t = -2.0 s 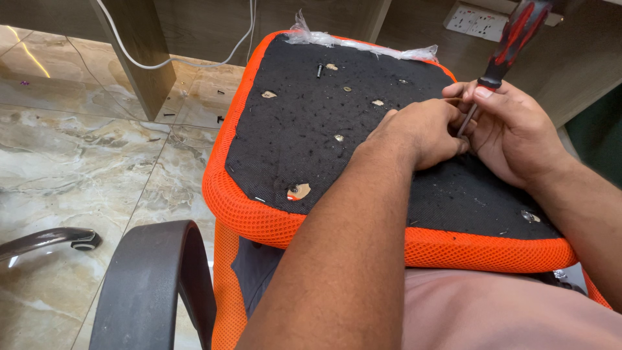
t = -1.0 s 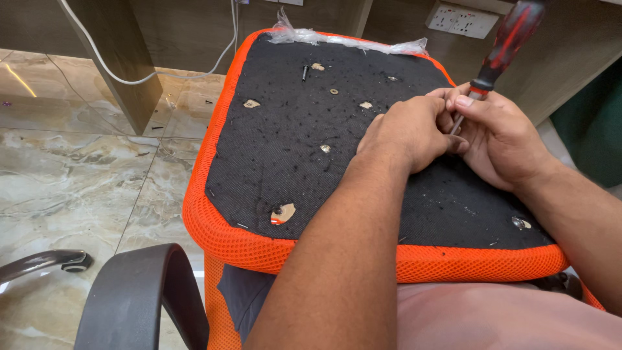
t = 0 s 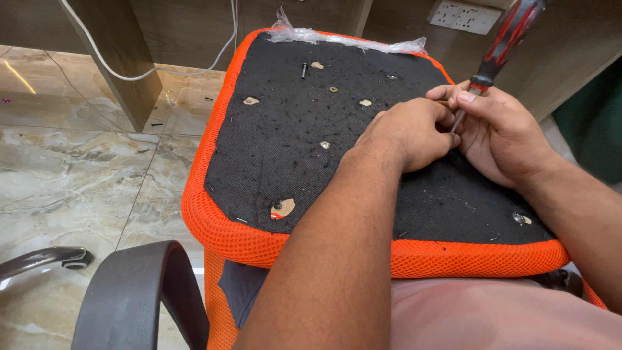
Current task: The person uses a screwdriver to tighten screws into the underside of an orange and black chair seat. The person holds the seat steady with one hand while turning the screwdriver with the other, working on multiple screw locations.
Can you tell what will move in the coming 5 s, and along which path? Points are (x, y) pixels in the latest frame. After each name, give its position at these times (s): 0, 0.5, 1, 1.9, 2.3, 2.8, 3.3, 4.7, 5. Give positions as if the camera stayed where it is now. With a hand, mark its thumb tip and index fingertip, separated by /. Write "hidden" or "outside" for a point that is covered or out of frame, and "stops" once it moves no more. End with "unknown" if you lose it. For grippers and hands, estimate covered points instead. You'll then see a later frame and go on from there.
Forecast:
left hand: (462, 143)/(456, 126) (467, 145)/(454, 137) (463, 149)/(447, 130) (466, 140)/(443, 127) (467, 133)/(448, 121) (457, 139)/(458, 124) (465, 141)/(458, 129) (460, 152)/(453, 136) (453, 148)/(453, 129)
right hand: (468, 95)/(455, 106) (462, 91)/(450, 105) (459, 92)/(445, 102) (462, 92)/(448, 105) (461, 93)/(446, 104) (466, 93)/(437, 98) (461, 94)/(433, 102) (472, 87)/(457, 105) (471, 92)/(458, 109)

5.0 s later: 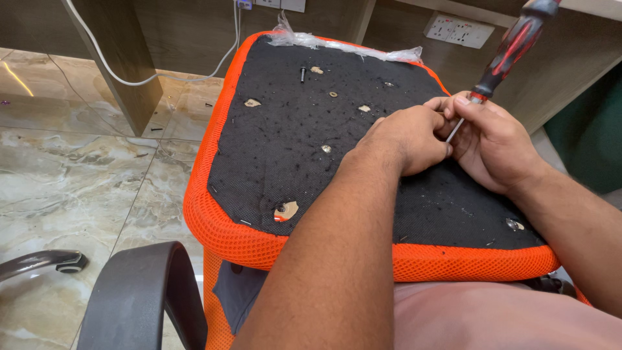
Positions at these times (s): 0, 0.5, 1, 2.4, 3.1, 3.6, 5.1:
left hand: (450, 155)/(450, 137) (458, 161)/(453, 142) (450, 161)/(444, 138) (446, 168)/(438, 152) (428, 167)/(442, 155) (433, 169)/(436, 164) (452, 170)/(456, 137)
right hand: (467, 102)/(454, 118) (461, 102)/(451, 116) (457, 99)/(441, 111) (464, 100)/(451, 114) (476, 91)/(460, 103) (477, 92)/(463, 104) (471, 95)/(458, 106)

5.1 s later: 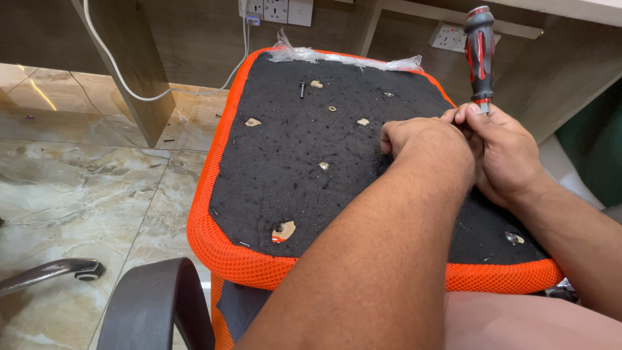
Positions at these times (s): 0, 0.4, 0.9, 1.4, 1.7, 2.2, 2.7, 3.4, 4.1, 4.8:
red and black screwdriver: (482, 84) (482, 82) (480, 85) (480, 86) (480, 84) (496, 76) (496, 76) (500, 71) stops
left hand: (455, 181)/(459, 147) (459, 171)/(453, 145) (397, 185)/(398, 171) (387, 164)/(394, 151) (385, 149)/(396, 145) (422, 189)/(441, 182) (435, 163)/(432, 160) (451, 166)/(444, 164) (450, 179)/(450, 174) (450, 168)/(441, 165)
right hand: (473, 105)/(459, 117) (475, 104)/(460, 114) (474, 105)/(462, 120) (474, 106)/(463, 120) (475, 105)/(462, 118) (498, 90)/(484, 113) (497, 90)/(484, 109) (495, 86)/(473, 102) stops

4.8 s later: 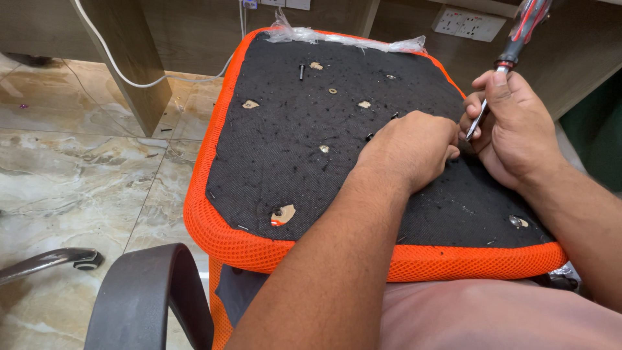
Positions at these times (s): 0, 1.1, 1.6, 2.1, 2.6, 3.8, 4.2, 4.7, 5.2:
red and black screwdriver: (509, 53) (507, 55) (484, 70) (479, 74) (465, 75) (470, 73) (472, 72) (468, 70) (463, 74)
orange and black chair seat: (345, 151) (344, 151) (345, 152) (344, 150) (342, 151) (337, 151) (334, 150) stops
left hand: (456, 155)/(446, 152) (443, 161)/(437, 151) (441, 157)/(427, 147) (438, 160)/(426, 157) (430, 155)/(414, 147) (412, 149)/(403, 136) stops
right hand: (501, 70)/(481, 87) (490, 74)/(474, 86) (463, 100)/(450, 102) (458, 107)/(445, 107) (446, 120)/(443, 118) (441, 124)/(442, 114) (445, 122)/(443, 111) (443, 118)/(438, 109) (438, 121)/(437, 112)

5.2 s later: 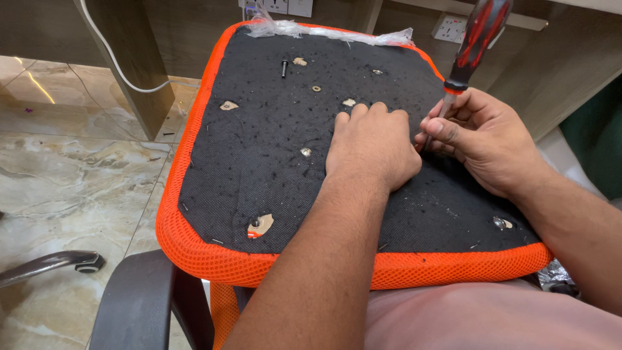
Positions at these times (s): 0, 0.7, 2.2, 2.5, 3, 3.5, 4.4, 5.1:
right hand: (435, 122)/(434, 113) (443, 122)/(425, 110) (442, 122)/(437, 115) (448, 115)/(435, 107) (442, 120)/(438, 115) (446, 123)/(434, 115) (437, 126)/(437, 115) (449, 119)/(432, 113)

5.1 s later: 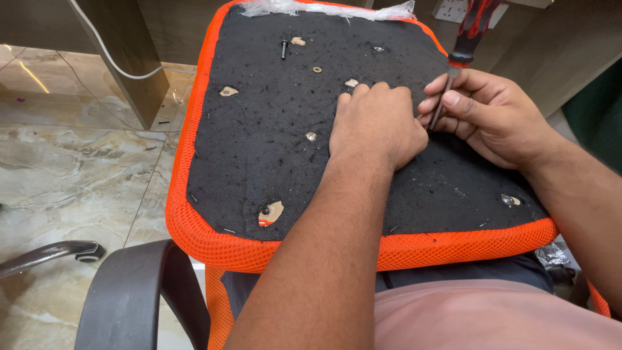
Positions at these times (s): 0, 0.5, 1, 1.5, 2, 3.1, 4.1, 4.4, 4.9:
red and black screwdriver: (465, 47) (469, 46) (473, 47) (468, 47) (466, 46) (474, 45) (480, 56) (479, 48) (471, 45)
left hand: (413, 126)/(400, 120) (415, 124)/(399, 118) (414, 127)/(400, 120) (423, 138)/(409, 134) (425, 135)/(409, 134) (417, 127)/(405, 126) (419, 128)/(407, 126) (415, 130)/(406, 126) (425, 138)/(418, 139)
right hand: (452, 97)/(435, 91) (453, 97)/(437, 91) (449, 95)/(437, 89) (454, 92)/(437, 87) (459, 82)/(434, 84) (459, 88)/(440, 85) (451, 97)/(447, 92) (454, 98)/(438, 86) (455, 94)/(436, 90)

